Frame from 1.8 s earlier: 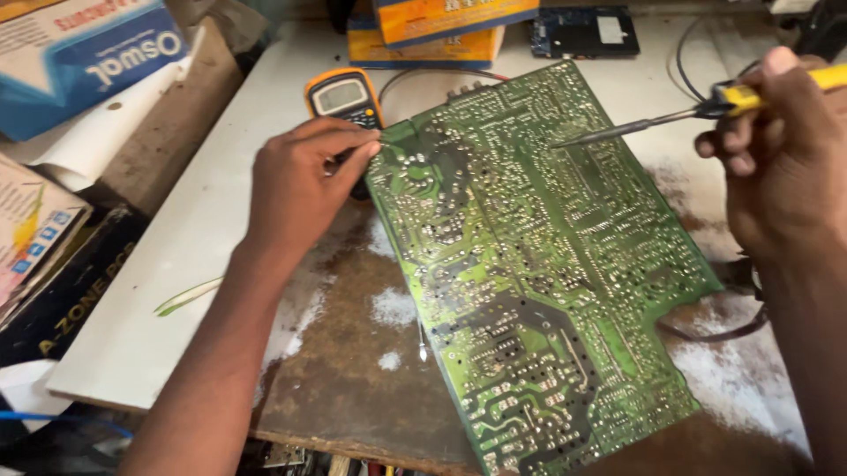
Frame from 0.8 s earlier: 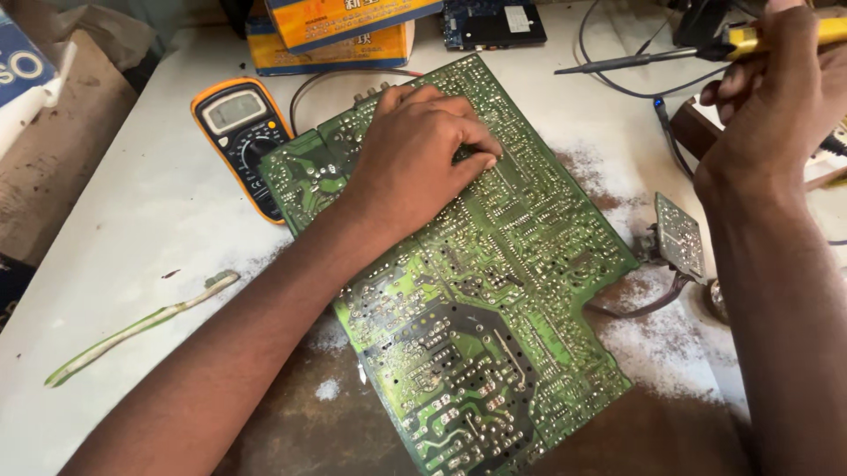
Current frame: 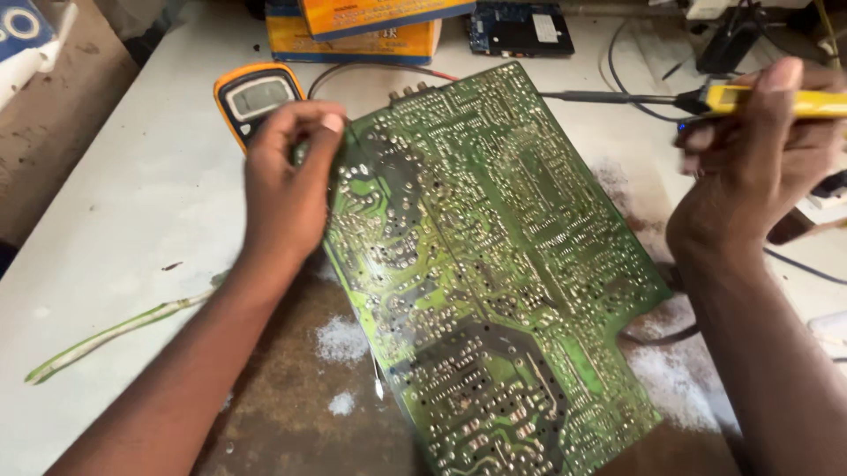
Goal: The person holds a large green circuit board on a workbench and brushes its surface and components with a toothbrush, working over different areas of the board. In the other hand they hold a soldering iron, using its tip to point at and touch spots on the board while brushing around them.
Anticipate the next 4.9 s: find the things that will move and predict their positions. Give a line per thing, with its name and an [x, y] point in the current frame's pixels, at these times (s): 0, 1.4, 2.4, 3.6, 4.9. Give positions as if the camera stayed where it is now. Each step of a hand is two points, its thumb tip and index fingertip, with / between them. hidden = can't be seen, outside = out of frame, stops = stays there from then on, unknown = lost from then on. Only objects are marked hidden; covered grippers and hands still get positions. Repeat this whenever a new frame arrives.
large green circuit board: [487, 271] [468, 268] stops
yellow-handled soldering iron: [712, 99] [750, 189] [700, 191] [703, 187] [693, 193]
left hand: [332, 120]/[339, 118] [323, 165]/[305, 97] [319, 160]/[326, 115] [327, 160]/[330, 120] [330, 158]/[331, 120]
right hand: [778, 94]/[742, 128] [780, 181]/[750, 213] [764, 186]/[737, 216] [765, 184]/[733, 217] [768, 183]/[727, 217]

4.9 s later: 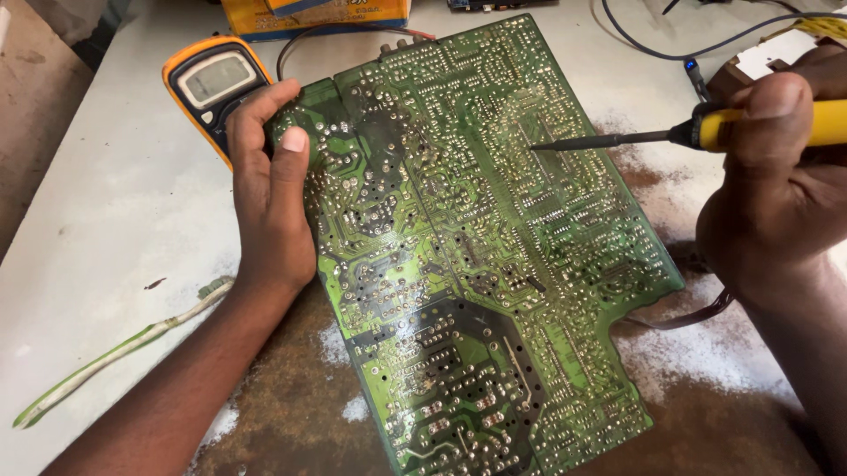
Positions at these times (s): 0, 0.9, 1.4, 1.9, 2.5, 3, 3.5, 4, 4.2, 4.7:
right hand: [792, 106]/[745, 153] [806, 101]/[747, 151] [807, 101]/[746, 149] [803, 100]/[746, 151] [803, 100]/[745, 150] [798, 99]/[743, 149] [812, 106]/[747, 154] [810, 107]/[751, 152] [816, 110]/[753, 155] [808, 106]/[744, 157]

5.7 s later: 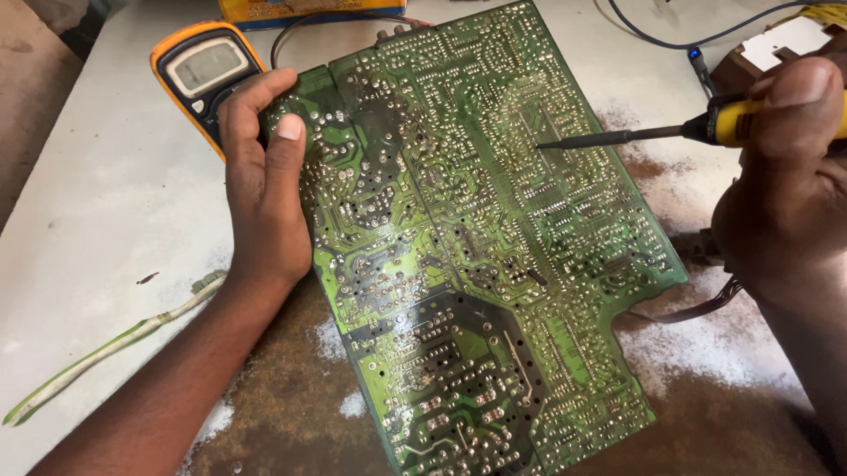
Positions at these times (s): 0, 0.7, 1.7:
left hand: [292, 127]/[291, 85] [293, 129]/[292, 87] [317, 137]/[305, 93]
right hand: [802, 98]/[758, 138] [777, 98]/[760, 128] [778, 80]/[785, 103]

